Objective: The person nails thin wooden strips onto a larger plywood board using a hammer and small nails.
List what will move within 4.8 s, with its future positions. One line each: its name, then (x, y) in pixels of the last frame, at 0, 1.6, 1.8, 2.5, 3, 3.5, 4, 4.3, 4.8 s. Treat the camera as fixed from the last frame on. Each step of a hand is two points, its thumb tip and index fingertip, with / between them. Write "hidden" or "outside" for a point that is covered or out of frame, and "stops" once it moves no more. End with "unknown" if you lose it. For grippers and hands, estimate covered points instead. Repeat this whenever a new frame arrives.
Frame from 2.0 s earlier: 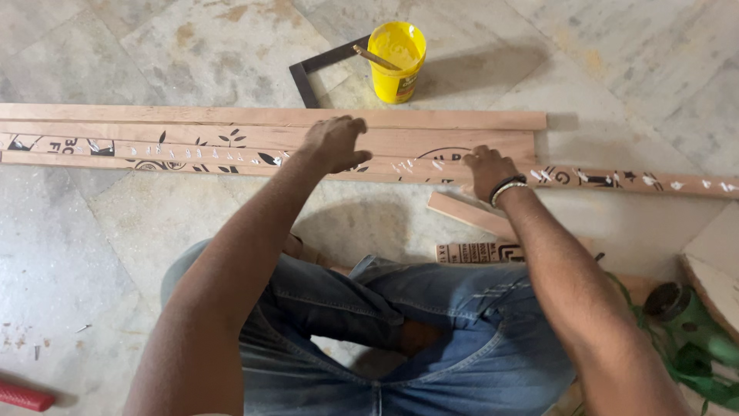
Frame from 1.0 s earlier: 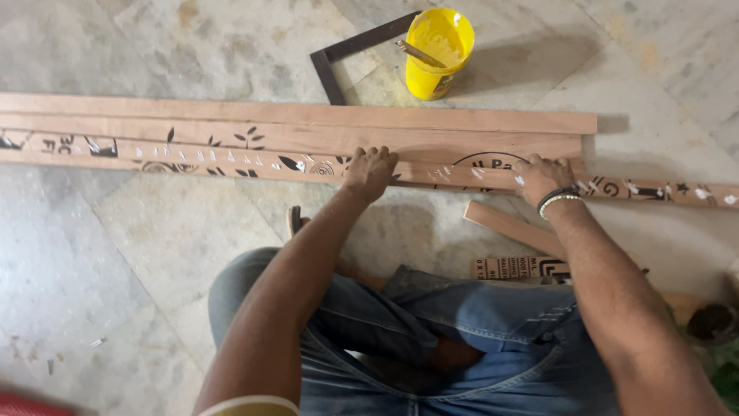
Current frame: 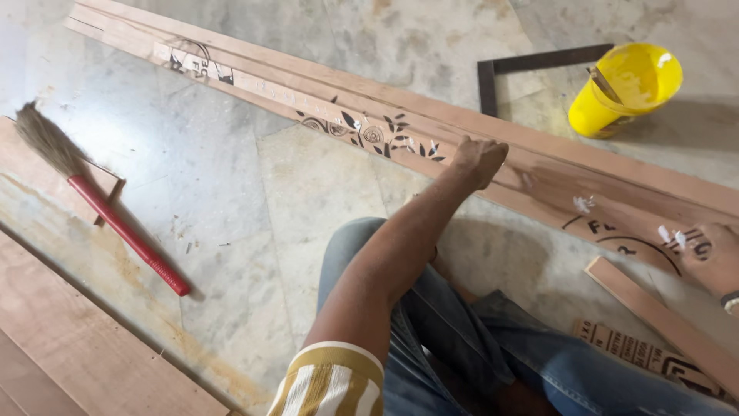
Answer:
long thin wooden strip: (508, 177) (518, 165) (539, 171) (460, 153) (504, 183) (510, 191) (514, 193) (510, 190) (500, 196)
left hand: (482, 169)/(495, 150) (493, 154)/(503, 154) (532, 174)/(535, 154) (537, 180)/(513, 170) (514, 186)/(495, 164) (484, 191)/(477, 164) (477, 195)/(467, 172) (475, 194)/(464, 174) (486, 216)/(499, 178)
right hand: (667, 230)/(679, 231) (696, 255)/(735, 208) (603, 230)/(623, 187) unknown

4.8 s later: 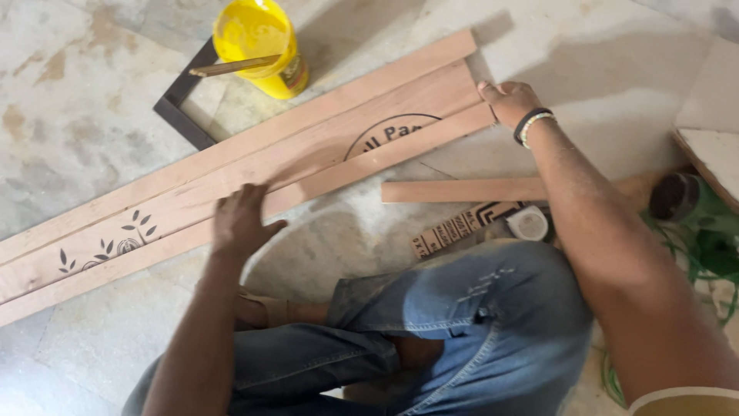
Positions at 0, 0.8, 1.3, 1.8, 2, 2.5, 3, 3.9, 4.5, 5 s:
long thin wooden strip: (275, 202) (178, 251) (164, 247) (168, 245) (176, 239) (175, 234) (189, 236) (238, 232) (214, 243) (193, 254)
wooden-handled hammer: hidden hidden hidden hidden hidden hidden hidden (579, 245) (581, 249) (639, 259)
plastic bag of nails: hidden hidden hidden hidden hidden hidden hidden (601, 295) (620, 289) (618, 278)
left hand: (284, 225)/(264, 186) (313, 219)/(299, 177) (315, 207)/(304, 183) (316, 203)/(305, 176) (314, 200)/(305, 174) (337, 190)/(322, 161) (342, 188)/(329, 161) (366, 205)/(381, 173) (365, 195)/(379, 182) (361, 193)/(376, 180)
right hand: (479, 88)/(488, 101) (375, 138)/(387, 141) (357, 171)/(368, 165) (361, 165)/(369, 161) (358, 165)/(365, 160) (353, 165)/(360, 163) (359, 163)/(366, 161) (619, 285)/(620, 291) (555, 263)/(584, 264) (618, 266)/(634, 264)

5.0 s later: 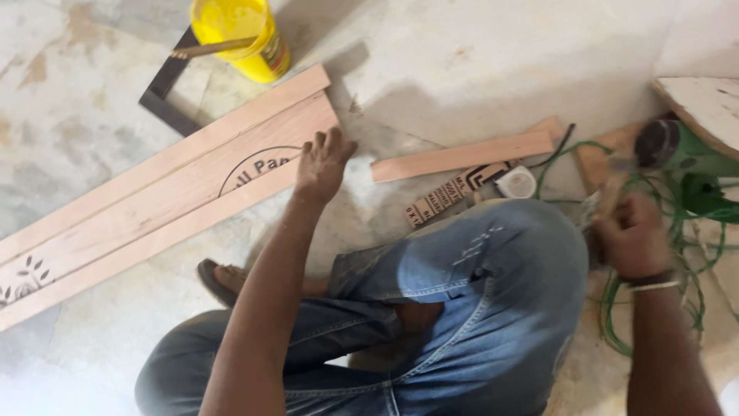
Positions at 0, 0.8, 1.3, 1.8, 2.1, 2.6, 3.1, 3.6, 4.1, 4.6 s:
long thin wooden strip: (173, 231) (178, 223) (173, 222) (168, 226) (167, 226) (156, 240) (156, 240) (156, 240) (142, 245) (167, 217)
wooden-handled hammer: (610, 202) (442, 103) (414, 96) (414, 96) (414, 96) (414, 96) (446, 112) (458, 97) (378, 24) (337, 84)
plastic bag of nails: (592, 225) (429, 97) (396, 108) (412, 87) (410, 88) (403, 93) stops
small nail: hidden hidden hidden hidden hidden (360, 132) hidden hidden hidden (323, 127)
left hand: (338, 159)/(353, 146) (331, 156)/(348, 141) (327, 157)/(347, 132) (337, 156)/(332, 124) (338, 157)/(329, 128) (353, 141)/(351, 138) (362, 148)/(367, 146) (324, 172)/(323, 167) (317, 138)/(317, 133) (318, 134)/(320, 131)
right hand: (592, 213)/(608, 211) (438, 68)/(451, 71) (419, 93)/(428, 95) (412, 122)/(420, 113) (411, 118)/(421, 115) (362, 131)/(364, 125) (445, 150)/(468, 108) (470, 120)/(483, 107) (424, 73)/(398, 71) (403, 138)/(389, 130)

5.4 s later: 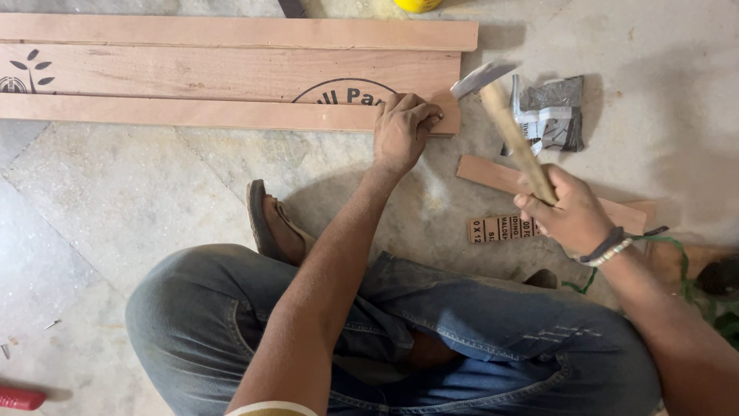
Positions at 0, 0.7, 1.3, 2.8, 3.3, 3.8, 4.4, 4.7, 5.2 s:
long thin wooden strip: (231, 114) (230, 117) (248, 114) (230, 119) (223, 112) (236, 114) (235, 112) (229, 109) (224, 111)
wooden-handled hammer: (514, 139) (523, 138) (614, 152) (501, 105) (502, 114) (521, 108) (515, 98) (508, 90) (518, 114)
left hand: (435, 117)/(438, 114) (432, 121)/(435, 116) (438, 140)/(435, 106) (432, 135)/(427, 101) (433, 131)/(428, 98) (417, 135)/(417, 102) (417, 132)/(417, 101) (415, 129)/(414, 99) (412, 126)/(409, 95)
right hand: (521, 195)/(522, 183) (522, 192)/(530, 187) (591, 186)/(571, 178) (463, 124)/(467, 126) (471, 131)/(472, 120) (468, 129)/(471, 121) (467, 123)/(470, 118) (477, 111)/(477, 104) (526, 176)/(523, 172)

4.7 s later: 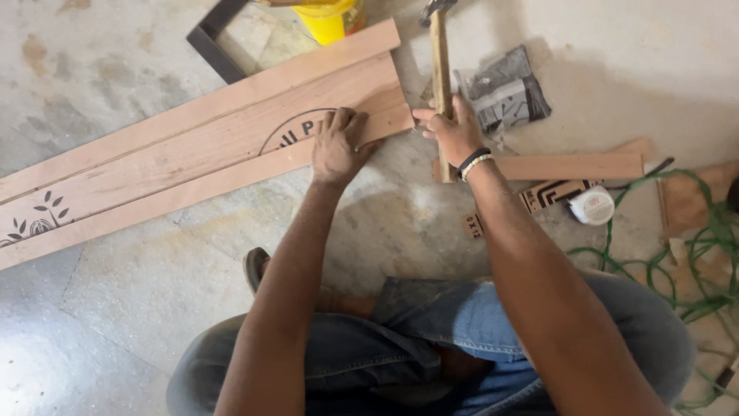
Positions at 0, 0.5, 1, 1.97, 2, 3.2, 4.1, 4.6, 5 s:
long thin wooden strip: (214, 183) (201, 188) (197, 195) (203, 185) (202, 184) (203, 185) (207, 180) stops
wooden-handled hammer: (441, 83) (465, 107) (467, 136) (459, 131) (450, 135) (413, 90) (621, 78) (620, 78) (637, 65)
left hand: (378, 146)/(366, 117) (375, 143)/(361, 115) (372, 147)/(359, 116) (377, 141)/(362, 112) (376, 141)/(362, 111) (375, 136)/(359, 108) (378, 134)/(363, 105) (378, 133)/(363, 102) (378, 130)/(363, 99)
right hand: (432, 107)/(433, 98) (490, 164)/(487, 160) (480, 168)/(495, 175) (465, 156)/(469, 166) (474, 160)/(477, 167) (410, 125)/(407, 122) (493, 136)/(491, 142) (484, 139)/(486, 137) (495, 124)/(490, 135)

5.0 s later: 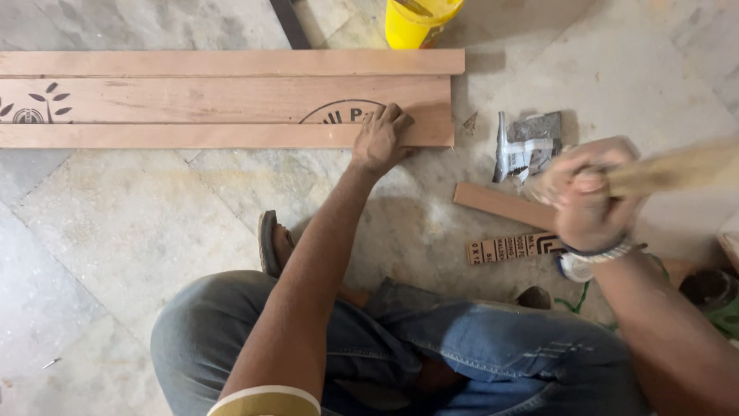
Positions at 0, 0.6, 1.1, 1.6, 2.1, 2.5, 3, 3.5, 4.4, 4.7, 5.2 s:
long thin wooden strip: (231, 135) (234, 135) (244, 142) (233, 150) (244, 142) (242, 137) (233, 134) (237, 133) (243, 143) (265, 132) (256, 132)
printed plywood board with edge strip: (227, 101) (227, 101) (227, 101) (227, 101) (227, 101) (227, 101) (227, 101) (227, 101) (254, 109) (273, 96) (257, 103)
wooden-handled hammer: (676, 171) (486, 163) (487, 183) (490, 190) (483, 241) (486, 243) stops
left hand: (413, 154)/(411, 122) (417, 153)/(414, 121) (419, 154)/(415, 124) (421, 158)/(417, 127) (414, 152)/(435, 123) (416, 157)/(435, 135) (402, 150)/(401, 120) (408, 147)/(405, 118) (392, 156)/(385, 124) (416, 144)/(413, 115) (401, 143)/(389, 108)
right hand: (556, 179)/(544, 187) (517, 171)/(512, 175) (504, 200)/(518, 213) (510, 215)/(528, 223) (512, 268)/(520, 247) (507, 263)/(512, 250) (458, 160)/(466, 155) (469, 161)/(476, 152) (536, 170)/(542, 170) (526, 175)/(535, 174) (532, 175)/(539, 171)

